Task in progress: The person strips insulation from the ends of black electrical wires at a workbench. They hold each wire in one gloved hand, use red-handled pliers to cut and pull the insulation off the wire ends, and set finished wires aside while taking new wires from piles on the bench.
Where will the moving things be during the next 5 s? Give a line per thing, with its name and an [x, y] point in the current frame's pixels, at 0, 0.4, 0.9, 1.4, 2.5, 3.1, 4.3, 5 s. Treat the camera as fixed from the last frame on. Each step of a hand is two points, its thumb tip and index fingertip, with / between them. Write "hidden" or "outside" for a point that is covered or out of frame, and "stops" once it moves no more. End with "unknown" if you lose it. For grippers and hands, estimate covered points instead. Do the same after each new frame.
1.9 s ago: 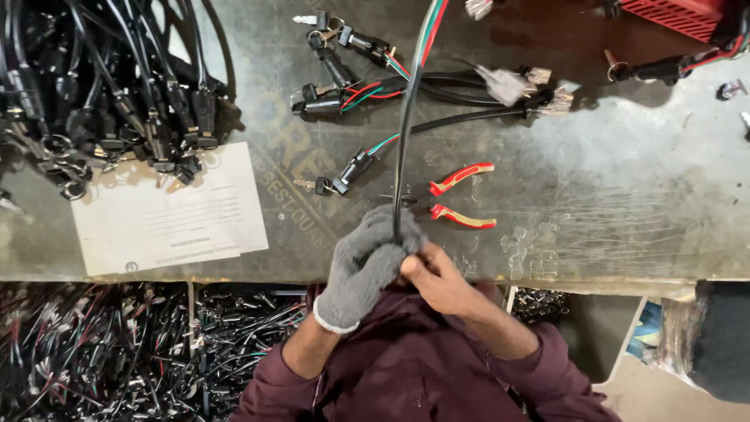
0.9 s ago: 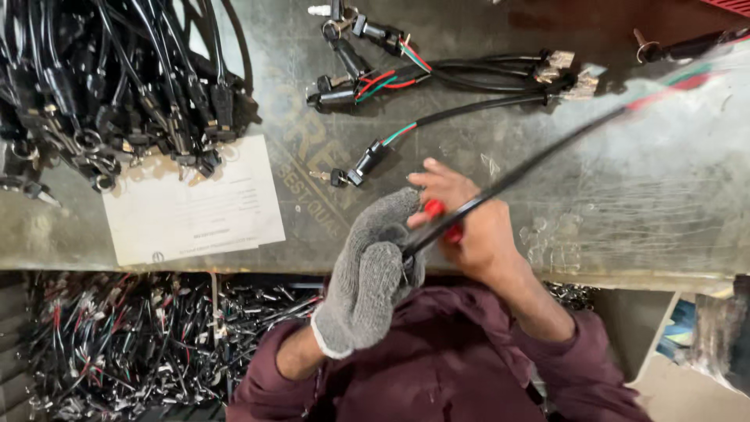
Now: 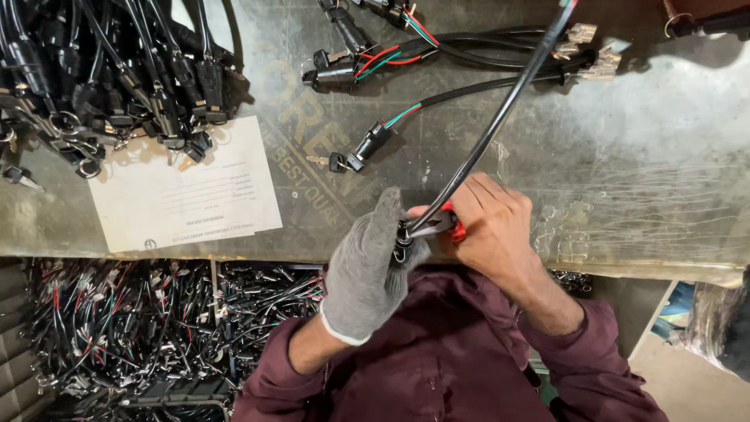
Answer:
red and yellow handled pliers: [449, 224] [446, 236] [452, 237] [459, 170] stops
black cable with key switch: [490, 135] [502, 146] [537, 176] hidden hidden hidden hidden hidden
black cable with key switch: [455, 94] [455, 94] [455, 94] [455, 94] [376, 270] [557, 365] [300, 222] [334, 176]
left hand: [420, 253]/[389, 193] [390, 243]/[396, 198] [414, 285]/[432, 215] [238, 129]/[100, 87] [341, 247]/[354, 230] [504, 362]/[518, 347] [423, 240]/[414, 212] [427, 230]/[422, 205]
right hand: [417, 213]/[455, 204] [432, 248]/[450, 225] [416, 239]/[436, 222] [436, 136]/[435, 97] [393, 281]/[412, 269] outside/[630, 346] [439, 232]/[434, 204] [439, 222]/[431, 209]

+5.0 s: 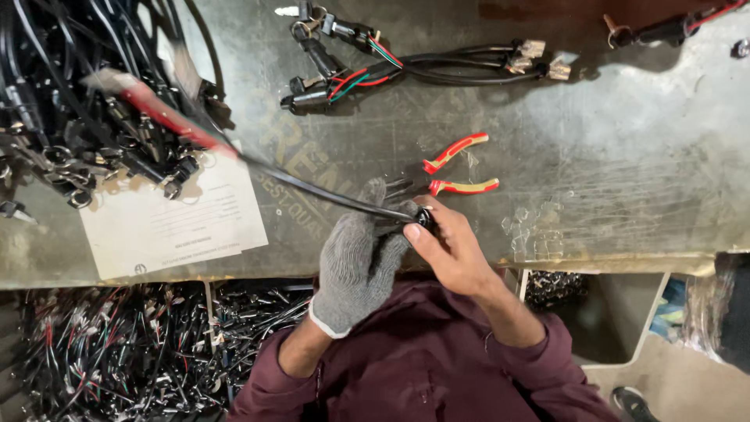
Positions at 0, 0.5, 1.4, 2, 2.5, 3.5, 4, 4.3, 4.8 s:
red and yellow handled pliers: [435, 177] [435, 177] [435, 177] [435, 177] [435, 177] [446, 252] [428, 226] [399, 194] [400, 181]
black cable with key switch: [307, 188] [289, 211] [301, 147] [301, 178] [376, 184] [505, 164] [452, 144] [398, 65] [413, 58]
left hand: [401, 235]/[394, 211] [404, 270]/[406, 259] [333, 181]/[320, 155] [315, 209]/[308, 182] [380, 267]/[387, 234] [393, 285]/[382, 234] [376, 271]/[385, 189] [365, 204]/[339, 134] [349, 179]/[333, 118]
right hand: [415, 228]/[408, 217] [404, 269]/[389, 265] outside outside [589, 309]/[620, 299] [427, 247]/[432, 228] [404, 219]/[415, 200] [390, 205]/[390, 175] [378, 176]/[399, 159]

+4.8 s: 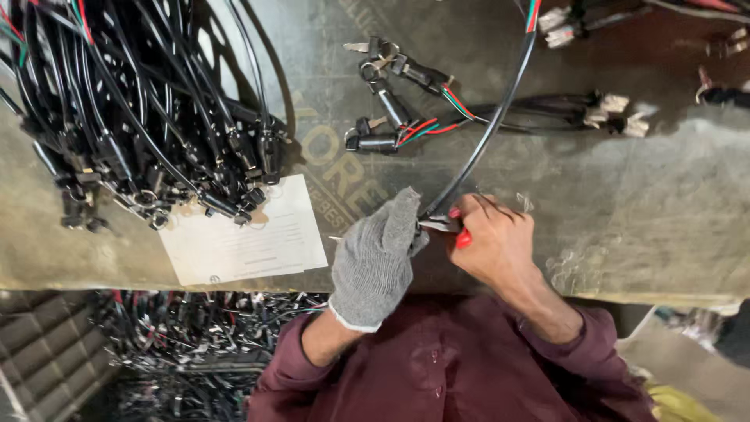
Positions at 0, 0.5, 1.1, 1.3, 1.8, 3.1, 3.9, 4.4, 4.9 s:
red and yellow handled pliers: [457, 226] [470, 274] [460, 250] [463, 218] [474, 223] stops
black cable with key switch: [492, 129] [533, 244] [523, 190] hidden hidden hidden hidden hidden hidden
black cable with key switch: [504, 125] [504, 125] [504, 125] [504, 125] [546, 159] [478, 295] [332, 245] [335, 239] [310, 231]
left hand: [417, 241]/[410, 194] [441, 321]/[451, 256] [430, 280]/[424, 225] [284, 232]/[252, 187] [481, 302]/[489, 241] [542, 414]/[560, 395] [437, 294]/[436, 275] [450, 296]/[436, 240] [443, 291]/[442, 268]
right hand: [438, 224]/[461, 213] [432, 261]/[448, 251] [444, 250]/[460, 234] [439, 246]/[465, 191] [547, 259]/[521, 259] outside [445, 273]/[446, 242] [459, 279]/[455, 257] [447, 281]/[458, 256]

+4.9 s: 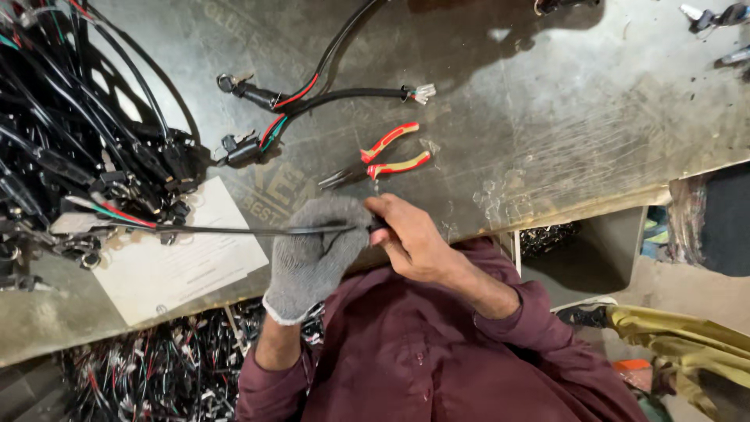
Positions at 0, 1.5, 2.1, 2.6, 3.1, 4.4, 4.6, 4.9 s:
red and yellow handled pliers: [373, 163] [373, 163] [424, 186] [394, 174] stops
black cable with key switch: [240, 231] [277, 150] [365, 111] [367, 133] [408, 145] [416, 157] [411, 166] [378, 154]
left hand: [360, 235]/[352, 213] [342, 210]/[344, 182] [334, 235]/[347, 206] [352, 241]/[308, 180] [346, 239]/[342, 204] [345, 233]/[333, 201] [345, 240]/[332, 212] [338, 239]/[345, 225]
right hand: [373, 234]/[371, 204] [361, 198]/[364, 186] [384, 203]/[377, 176] [368, 207]/[371, 148] [363, 215]/[362, 213] [364, 218]/[348, 209] [365, 223]/[345, 215] [341, 238]/[339, 213]

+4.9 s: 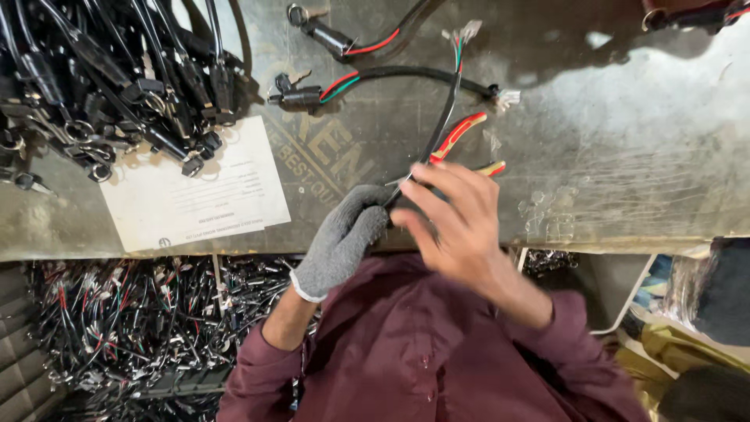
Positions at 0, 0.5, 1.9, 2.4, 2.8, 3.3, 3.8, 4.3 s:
red and yellow handled pliers: [448, 158] [448, 158] [448, 158] [448, 158] [455, 174] [440, 208] [432, 211] [434, 220]
black cable with key switch: [436, 135] [426, 128] [434, 130] [415, 125] [429, 119] [473, 139] [447, 161] [453, 142]
left hand: [380, 213]/[388, 201] [381, 214]/[386, 200] [382, 217]/[387, 207] [367, 219]/[373, 208] [375, 209]/[387, 200] [379, 244]/[379, 208] [401, 249]/[388, 183] [409, 245]/[387, 194]
right hand: [398, 212]/[409, 184] outside/[470, 421] [452, 400]/[414, 341] [458, 355]/[433, 262] [441, 206]/[466, 173] [424, 202]/[421, 179] [402, 211]/[428, 196] [409, 223]/[437, 209]

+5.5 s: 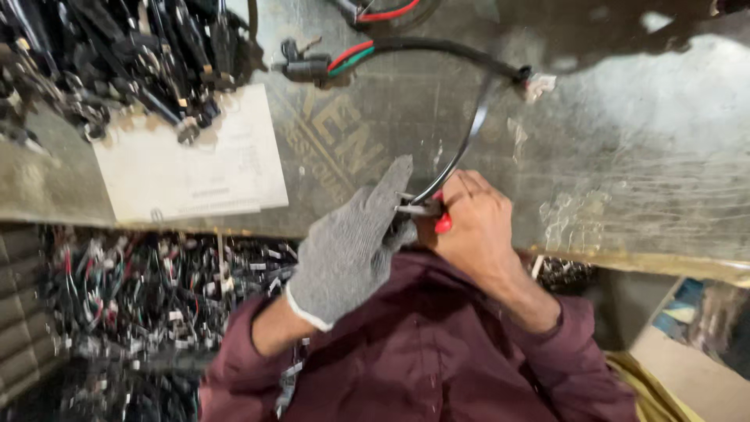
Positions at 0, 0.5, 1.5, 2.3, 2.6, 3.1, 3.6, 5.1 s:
red and yellow handled pliers: [439, 212] [455, 151] stops
black cable with key switch: [410, 6] [410, 6] [434, 270] [519, 320] [448, 77] [324, 179] [303, 201] [331, 104]
left hand: [407, 238]/[398, 168] [256, 120]/[205, 101] [423, 258]/[426, 248] [483, 324]/[495, 299] [389, 199]/[411, 173] [404, 206]/[407, 185] [419, 224]/[416, 191] [410, 207]/[420, 186]
right hand: [426, 203]/[441, 190] [409, 36]/outside [433, 324]/[418, 304] outside/[679, 337] [470, 169]/[490, 80] [443, 207]/[436, 180] [430, 216]/[433, 188] [420, 205]/[418, 176]

